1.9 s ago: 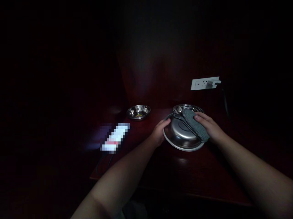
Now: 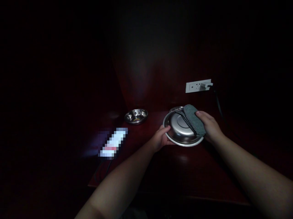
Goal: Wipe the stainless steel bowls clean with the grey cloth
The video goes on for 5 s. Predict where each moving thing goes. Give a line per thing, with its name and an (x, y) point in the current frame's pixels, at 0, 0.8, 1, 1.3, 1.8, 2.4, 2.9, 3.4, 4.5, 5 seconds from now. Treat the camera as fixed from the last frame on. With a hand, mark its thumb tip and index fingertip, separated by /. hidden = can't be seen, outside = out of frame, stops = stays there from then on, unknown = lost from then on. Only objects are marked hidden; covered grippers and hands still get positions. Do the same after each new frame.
stainless steel bowl: (183, 128) (182, 131) (183, 134) (184, 135) (184, 135) (183, 132) (180, 126) (181, 130) (182, 127) (179, 136)
grey cloth: (194, 120) (193, 124) (194, 126) (194, 127) (195, 127) (194, 124) (191, 122) (191, 124) (192, 121) (187, 129)
right hand: (196, 112)/(194, 114) (192, 116)/(189, 117) (191, 117)/(189, 117) (190, 117)/(189, 117) (190, 118)/(189, 118) (192, 116)/(192, 116) (192, 115)/(192, 116) (190, 116)/(190, 117) (193, 113)/(193, 115) (185, 120)/(184, 121)

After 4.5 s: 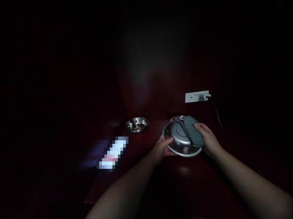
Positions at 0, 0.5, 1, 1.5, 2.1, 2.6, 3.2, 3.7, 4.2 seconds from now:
stainless steel bowl: (183, 138) (180, 147) (179, 148) (181, 151) (180, 151) (179, 141) (182, 147) (183, 139) (182, 140)
grey cloth: (192, 131) (188, 140) (188, 139) (188, 139) (189, 142) (189, 134) (190, 137) (194, 130) (193, 132)
left hand: (171, 136)/(172, 135) (170, 134)/(172, 135) (165, 130)/(168, 135) (167, 131)/(170, 135) (167, 131)/(170, 134) (168, 132)/(170, 130) (173, 136)/(174, 134) (172, 138)/(173, 132) (170, 135)/(171, 131)
right hand: (194, 124)/(194, 126) (186, 131)/(185, 131) (186, 130)/(185, 131) (187, 129)/(188, 128) (184, 134)/(178, 128) (186, 128)/(185, 126) (186, 130)/(183, 129) (191, 124)/(190, 124) (189, 126)/(188, 126)

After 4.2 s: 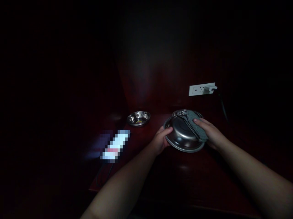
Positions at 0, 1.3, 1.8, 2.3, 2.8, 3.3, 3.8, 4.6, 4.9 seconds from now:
grey cloth: (196, 125) (197, 124) (197, 125) (197, 125) (197, 127) (201, 121) (197, 123) (198, 127) (192, 130)
left hand: (173, 128)/(173, 125) (174, 129)/(173, 124) (173, 128)/(173, 124) (174, 129)/(174, 125) (172, 127)/(173, 125) (179, 134)/(177, 129) (177, 131)/(173, 125) (176, 131)/(171, 126) (173, 127)/(163, 121)
right hand: (193, 120)/(191, 119) (195, 119)/(193, 118) (194, 120)/(192, 119) (194, 120)/(192, 119) (193, 121)/(191, 120) (205, 114)/(202, 117) (204, 118)/(198, 118) (198, 120)/(198, 120) (197, 118)/(193, 122)

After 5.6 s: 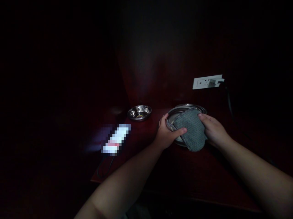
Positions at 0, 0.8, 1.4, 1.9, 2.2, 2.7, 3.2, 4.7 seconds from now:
grey cloth: (190, 129) (190, 131) (195, 125) (194, 126) (193, 125) (189, 122) (190, 121) (194, 122)
left hand: (184, 132)/(168, 114) (182, 131)/(168, 115) (170, 120)/(172, 119) (169, 118)/(172, 120) (169, 118)/(173, 119) (168, 117)/(173, 118) (168, 118)/(175, 119) (184, 128)/(183, 123)
right hand: (197, 114)/(192, 117) (195, 115)/(190, 119) (200, 112)/(196, 116) (195, 116)/(192, 119) (201, 112)/(195, 115) (192, 118)/(188, 113) (192, 118)/(189, 115) (190, 122)/(188, 119)

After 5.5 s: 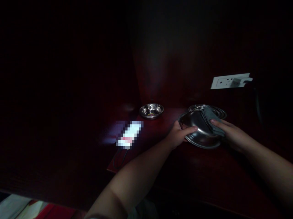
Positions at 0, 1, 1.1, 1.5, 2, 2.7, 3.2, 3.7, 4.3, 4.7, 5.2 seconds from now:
left hand: (199, 129)/(194, 122) (189, 121)/(191, 119) (193, 125)/(193, 120) (193, 125)/(191, 120) (193, 125)/(192, 120) (193, 124)/(192, 120) (187, 121)/(188, 120) (195, 127)/(191, 121) (194, 125)/(192, 122) stops

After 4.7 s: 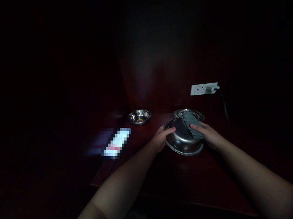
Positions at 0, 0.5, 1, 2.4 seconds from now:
left hand: (176, 129)/(175, 127) (176, 129)/(177, 127) (175, 128)/(176, 127) (170, 126)/(176, 127)

